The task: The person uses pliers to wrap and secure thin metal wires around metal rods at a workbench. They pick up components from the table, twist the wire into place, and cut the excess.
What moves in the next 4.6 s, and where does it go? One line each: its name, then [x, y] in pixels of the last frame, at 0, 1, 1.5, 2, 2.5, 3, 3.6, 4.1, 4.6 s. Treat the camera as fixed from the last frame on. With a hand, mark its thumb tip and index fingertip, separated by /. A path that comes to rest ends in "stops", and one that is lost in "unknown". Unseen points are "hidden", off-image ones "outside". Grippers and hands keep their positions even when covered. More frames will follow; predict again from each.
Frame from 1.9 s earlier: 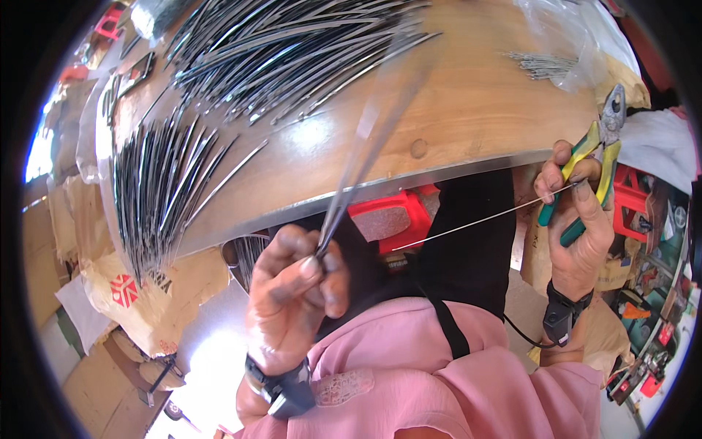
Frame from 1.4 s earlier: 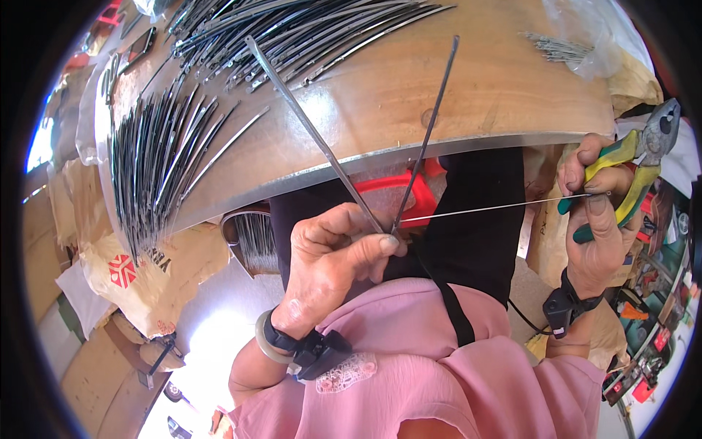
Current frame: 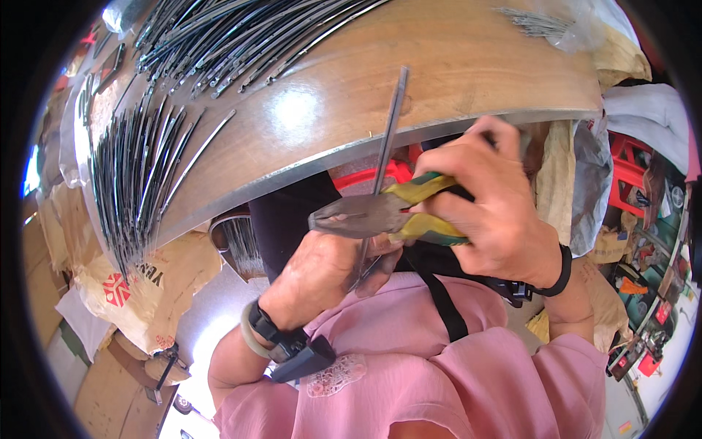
yellow and green pliers: [393, 215] [350, 196] [503, 14] hidden [599, 69] [591, 119] [569, 129] [406, 175] [396, 214]
hinged metal rod pair: [380, 181] [251, 224] [202, 135] hidden hidden hidden hidden hidden hidden
hinged metal rod pair: hidden hidden hidden hidden [281, 42] [243, 141] [325, 208] [332, 200] [400, 176]
thin metal wire: hidden hidden hidden [598, 32] [494, 75] [484, 124] [460, 206] [407, 228] [384, 264]
thin metal wire: hidden hidden hidden hidden [479, 66] [476, 56] [470, 41] stops
left hand: [399, 232]/[401, 240] [273, 206]/[275, 211] [202, 190]/[191, 163] [272, 82]/[263, 77] [229, 81]/[230, 72] [235, 246]/[251, 187] [386, 246]/[384, 242] [381, 263]/[387, 252] [404, 232]/[407, 236]
right hand: [450, 219]/[444, 203] [390, 244]/[387, 199] [544, 44]/[539, 31] [620, 53]/[634, 40] [575, 83]/[571, 78] [603, 146]/[588, 134] [523, 180]/[530, 165] [461, 202]/[456, 181] [451, 224]/[446, 210]

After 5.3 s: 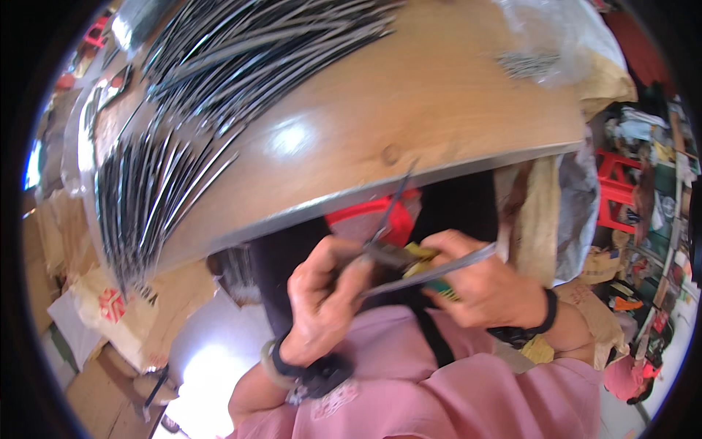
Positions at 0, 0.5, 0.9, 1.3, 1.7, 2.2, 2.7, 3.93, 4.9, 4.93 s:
yellow and green pliers: [410, 261] [528, 105] [515, 70] [494, 195] [521, 154] [516, 142] [497, 172] [509, 210] [488, 211] [490, 207]
hinged metal rod pair: [411, 281] [178, 268] [214, 185] hidden hidden hidden hidden hidden hidden hidden
hinged metal rod pair: hidden hidden hidden hidden hidden hidden [253, 57] [325, 247] [308, 244] [310, 243]
thin metal wire: [453, 90] [453, 90] [459, 120] [466, 156] [470, 197] [449, 174] [408, 221] [457, 308] [437, 281] [437, 279]
left hand: [362, 259]/[367, 257] [192, 252]/[196, 249] [248, 248]/[241, 220] [453, 176]/[464, 175] [417, 193]/[443, 197] [222, 171]/[224, 150] [180, 96]/[186, 82] [345, 346]/[352, 286] [358, 293]/[361, 287] [357, 292]/[360, 287]
right hand: [435, 295]/[431, 269] [515, 152]/[510, 134] [525, 104]/[525, 89] [507, 229]/[521, 203] [487, 201]/[488, 191] [490, 184]/[484, 173] [478, 222]/[474, 209] [498, 270]/[489, 258] [480, 252]/[478, 235] [481, 251]/[480, 234]

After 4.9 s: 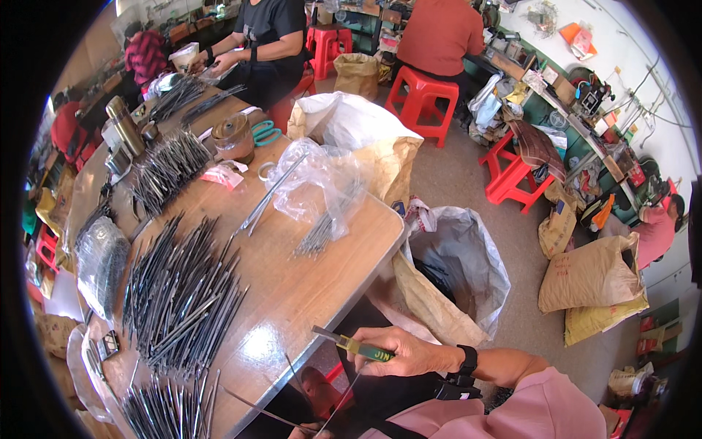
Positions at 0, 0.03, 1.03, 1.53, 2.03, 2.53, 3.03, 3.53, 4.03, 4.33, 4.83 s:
yellow and green pliers: [353, 346] [353, 343] [311, 376] [299, 385] [301, 400] [321, 366] [336, 390] [308, 315] [291, 252] [280, 214] [354, 248]
hinged metal rod pair: [276, 417] [277, 416] [287, 407] [299, 404] [300, 417] [282, 397] [330, 400] outside hidden hidden hidden
hinged metal rod pair: hidden hidden hidden hidden hidden hidden hidden hidden [186, 325] [184, 326] [142, 329]
thin metal wire: [338, 404] [337, 403] [326, 405] [325, 409] [324, 423] [300, 373] [297, 363] hidden hidden hidden hidden
left hand: [324, 431]/[324, 427] [323, 430]/[324, 427] [328, 435]/[327, 430] [335, 438]/[334, 432] [305, 437]/[308, 417] [303, 401]/[312, 405] [301, 402]/[302, 403] outside/[226, 438] [184, 416]/[177, 407] [150, 359]/[146, 350] [143, 339]/[140, 332]
right hand: [365, 371]/[358, 362] [366, 370]/[358, 361] [340, 380]/[326, 370] [337, 382]/[322, 374] [340, 390]/[324, 386] [340, 372]/[325, 367] [361, 407]/[339, 391] [323, 337]/[316, 322] [322, 244]/[306, 241] [308, 224]/[289, 215] [347, 278]/[346, 272]

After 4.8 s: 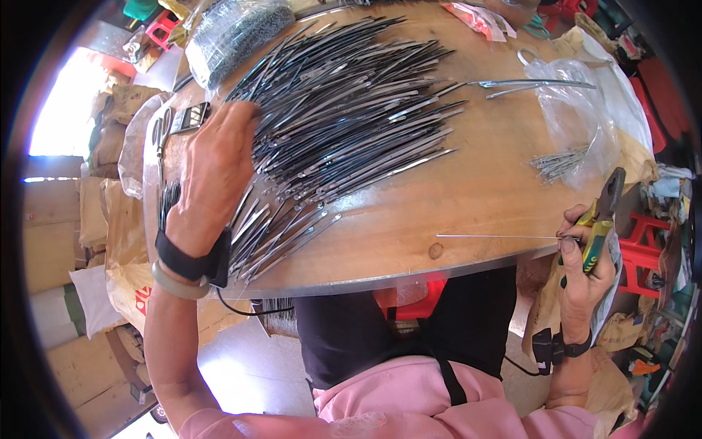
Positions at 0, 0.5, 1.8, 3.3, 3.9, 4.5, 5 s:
yellow and green pliers: [599, 222] [582, 235] [486, 297] [468, 315] [450, 291] [497, 160] [671, 167]
hinged metal rod pair: [261, 110] [354, 229] [420, 276] [444, 342] [332, 313] [282, 267] [300, 274]
thin metal wire: [502, 236] [492, 292] [450, 323] [449, 272] hidden hidden hidden
left hand: [256, 123]/[258, 112] [362, 315]/[368, 285] [422, 334]/[421, 334] [417, 316]/[427, 311] [337, 301]/[341, 300] [259, 251]/[252, 229] [281, 178]/[287, 163]
right hand: [571, 240]/[570, 231] [571, 263]/[567, 249] [474, 322]/[477, 307] [464, 352]/[464, 324] [465, 324]/[470, 288] [531, 179]/[534, 173] [613, 173]/[625, 163]

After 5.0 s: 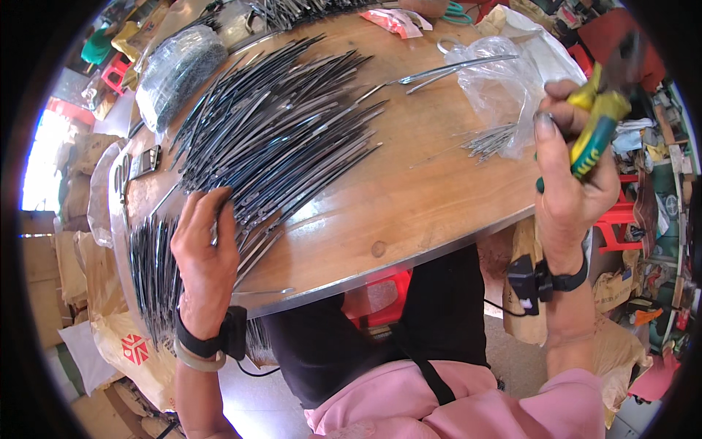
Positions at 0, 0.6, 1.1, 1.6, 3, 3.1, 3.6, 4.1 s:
yellow and green pliers: [601, 101] [550, 203] [514, 212] [534, 232] [414, 289] [411, 296] [454, 285] [420, 311]
hinged metal rod pair: hidden [262, 158] [281, 229] [359, 273] [384, 312] [356, 301] [361, 302] [416, 326]
thin metal wire: hidden hidden [437, 292] [455, 310] [412, 329] [408, 334] [408, 265] [401, 265]
left hand: [223, 209]/[226, 194] [219, 179]/[222, 175] [256, 237]/[260, 231] [357, 328]/[374, 319] [385, 348]/[395, 330] [380, 340]/[395, 319] [390, 316]/[399, 318] [379, 315]/[386, 311]
right hand: [537, 129]/[546, 114] [555, 219]/[546, 203] [508, 256]/[501, 245] [520, 275]/[515, 264] [454, 307]/[446, 292] [454, 311]/[445, 297] [452, 306]/[455, 291] [436, 340]/[435, 318]

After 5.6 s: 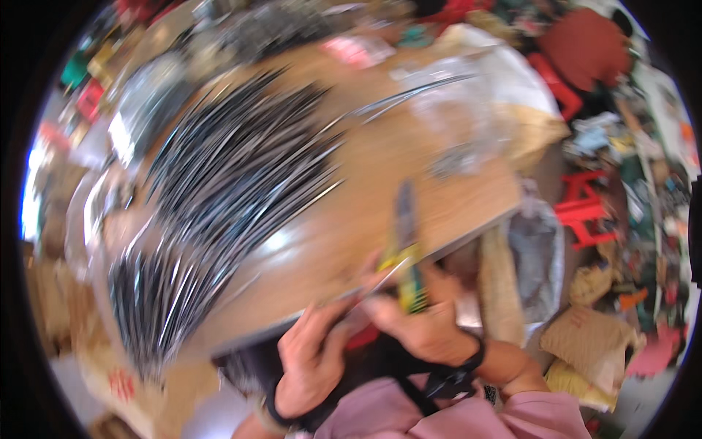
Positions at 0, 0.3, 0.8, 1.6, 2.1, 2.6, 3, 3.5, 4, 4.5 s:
yellow and green pliers: [404, 255] [405, 253] [446, 223] [474, 245] [484, 234] [470, 271] [383, 293] [368, 324] [407, 318] [374, 329]
hinged metal rod pair: hidden hidden hidden [215, 216] [306, 311] [324, 309] [339, 311] [353, 299] [375, 338] [354, 343]
thin metal wire: [373, 289] [366, 302] [383, 279] [408, 309] [412, 325] [404, 320] [385, 329] [367, 363] [362, 275] [336, 282]
left hand: [348, 326]/[343, 297] [324, 333]/[329, 321] [225, 260]/[222, 241] [195, 239]/[193, 223] [332, 343]/[333, 310] [370, 348]/[368, 344] [369, 355]/[369, 338] [368, 351]/[376, 331] [345, 330]/[353, 323] [326, 334]/[330, 330]
right hand: [378, 301]/[374, 280] [388, 301]/[384, 287] [432, 269]/[428, 263] [463, 283]/[457, 277] [477, 284]/[467, 273] [443, 307]/[447, 291] [420, 309]/[413, 293] [414, 331]/[399, 317] [416, 345]/[410, 324] [392, 357]/[391, 333]

